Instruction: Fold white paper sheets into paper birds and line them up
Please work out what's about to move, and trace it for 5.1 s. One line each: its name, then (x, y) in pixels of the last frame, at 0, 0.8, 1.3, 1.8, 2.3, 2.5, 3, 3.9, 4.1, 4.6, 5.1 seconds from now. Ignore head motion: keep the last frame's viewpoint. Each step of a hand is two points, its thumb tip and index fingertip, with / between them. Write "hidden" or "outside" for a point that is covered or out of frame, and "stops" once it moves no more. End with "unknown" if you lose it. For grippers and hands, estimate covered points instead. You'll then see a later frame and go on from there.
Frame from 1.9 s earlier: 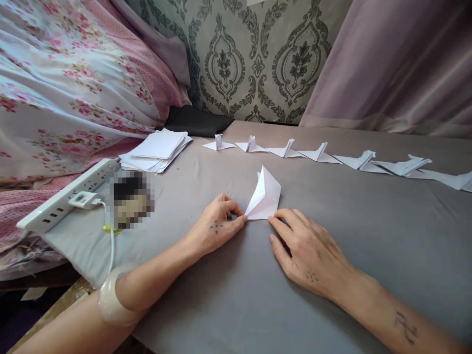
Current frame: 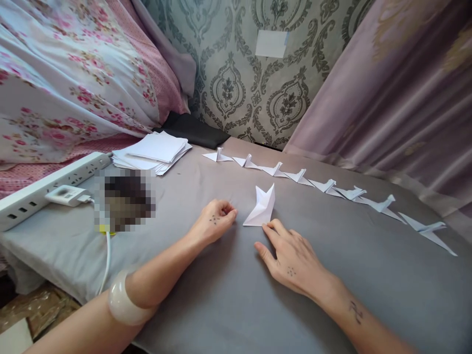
partly folded white paper bird: (261, 208) (275, 206) (342, 186) (386, 203) (356, 186) (363, 177) (365, 175) (367, 163) (368, 167) (365, 150) (364, 143)
left hand: (238, 211)/(235, 218) (250, 209)/(245, 212) (346, 186)/(335, 190) (381, 204)/(387, 199) (348, 167)/(335, 166) (343, 163)/(330, 163) (355, 175)/(346, 167) (340, 176)/(352, 165) (339, 182)/(358, 170) (350, 169)/(361, 160) (347, 159)/(355, 149)
right hand: (260, 243)/(261, 235) (291, 220)/(286, 224) (343, 208)/(333, 211) (403, 198)/(392, 213) (441, 195)/(445, 178) (430, 201)/(427, 185) (364, 196)/(371, 179) (362, 184)/(374, 168) (361, 186)/(365, 169) (363, 183)/(377, 165) (365, 172)/(391, 142)

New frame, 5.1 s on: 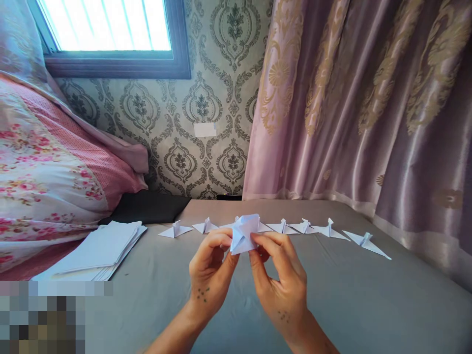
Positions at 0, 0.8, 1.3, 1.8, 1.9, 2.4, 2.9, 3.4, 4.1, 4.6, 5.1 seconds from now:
partly folded white paper bird: (245, 234) (249, 230) (249, 235) (250, 245) (250, 244) (244, 235) (247, 231) (248, 233) (250, 237) (251, 237) (250, 241)
left hand: (239, 249)/(237, 245) (243, 252)/(249, 243) (243, 251)/(252, 244) (246, 257)/(255, 250) (246, 256)/(254, 248) (246, 250)/(250, 242) (246, 241)/(249, 231) (245, 242)/(249, 234) (247, 245)/(244, 243) (252, 245)/(247, 246) (253, 246)/(252, 238)

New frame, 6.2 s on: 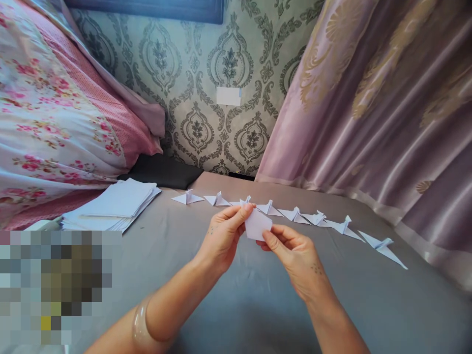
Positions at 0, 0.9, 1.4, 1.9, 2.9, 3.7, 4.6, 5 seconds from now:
partly folded white paper bird: (257, 225) (271, 216) (273, 219) (277, 224) (284, 237) (287, 241) (286, 240) (279, 237)
left hand: (253, 204)/(256, 210) (275, 228)/(274, 225) (274, 230)/(273, 218) (274, 236)/(275, 227) (279, 249)/(279, 241) (279, 253)/(291, 248) (279, 249)/(280, 235) (281, 236)/(281, 237)
right hand: (265, 231)/(260, 228) (275, 224)/(273, 229) (286, 232)/(288, 223) (288, 237)/(287, 235) (298, 243)/(294, 245) (297, 251)/(293, 244) (295, 248)/(291, 247) (298, 226)/(284, 219)

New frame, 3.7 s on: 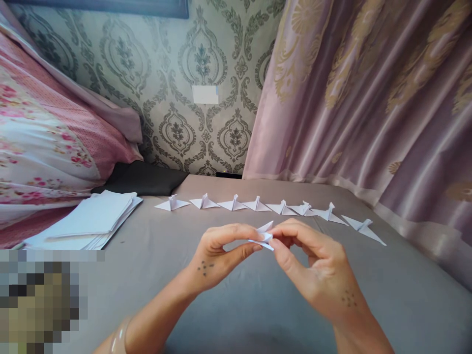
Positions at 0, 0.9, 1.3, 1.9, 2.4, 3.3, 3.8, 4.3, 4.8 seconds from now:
partly folded white paper bird: (264, 237) (262, 237) (258, 234) (255, 254) (252, 272) (250, 271) stops
left hand: (258, 251)/(267, 244) (258, 246)/(257, 232) (259, 233)/(262, 233) (259, 253)/(254, 263) (246, 282)/(247, 286) (243, 277)/(241, 288) (243, 273)/(244, 265) (240, 272)/(243, 272) (240, 267)/(242, 273)
right hand: (274, 246)/(268, 240) (271, 244)/(265, 243) (274, 220)/(262, 214) (253, 232)/(252, 242) (250, 251)/(247, 252) (263, 278)/(259, 282) (256, 272)/(254, 264) (259, 270)/(257, 271) (258, 275)/(260, 279)

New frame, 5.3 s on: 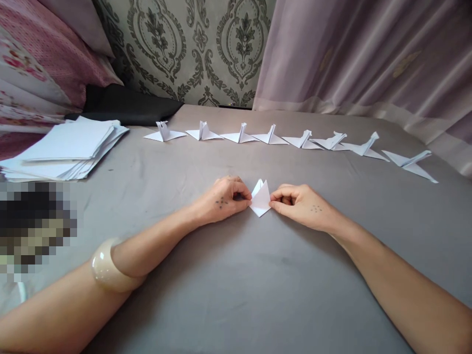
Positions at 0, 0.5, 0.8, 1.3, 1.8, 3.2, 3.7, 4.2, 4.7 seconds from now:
left hand: (249, 202)/(251, 205) (248, 202)/(250, 207) (249, 204)/(252, 208) (256, 203)/(246, 210) (257, 204)/(248, 197) (250, 196)/(248, 200) (245, 213)/(251, 205) (249, 202)/(249, 205) (249, 198)/(248, 207)
right hand: (272, 205)/(269, 208) (274, 207)/(270, 213) (278, 208)/(268, 213) (265, 205)/(279, 217) (269, 204)/(274, 199) (281, 196)/(273, 199) (279, 209)/(266, 208) (277, 206)/(268, 208) (272, 198)/(269, 204)

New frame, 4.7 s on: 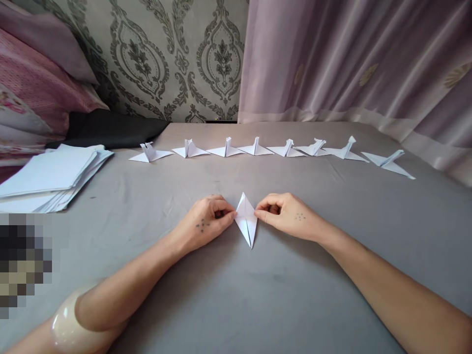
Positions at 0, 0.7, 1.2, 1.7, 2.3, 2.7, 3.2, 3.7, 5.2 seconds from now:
partly folded white paper bird: (246, 218) (246, 218) (246, 216) (247, 217) (245, 218) (246, 216) (245, 217) (246, 211) (250, 229)
left hand: (235, 213)/(236, 222) (240, 211)/(231, 222) (237, 214)/(232, 221) (237, 218)/(241, 221) (222, 228)/(234, 225) (219, 210)/(231, 210) (239, 215)/(238, 204) (244, 219)/(246, 199) (238, 231)/(246, 236)
right hand: (258, 212)/(257, 217) (255, 210)/(258, 217) (255, 209)/(260, 218) (256, 214)/(248, 214) (270, 225)/(254, 222) (270, 213)/(258, 209) (254, 212)/(251, 213) (256, 206)/(254, 204) (250, 222)/(244, 212)

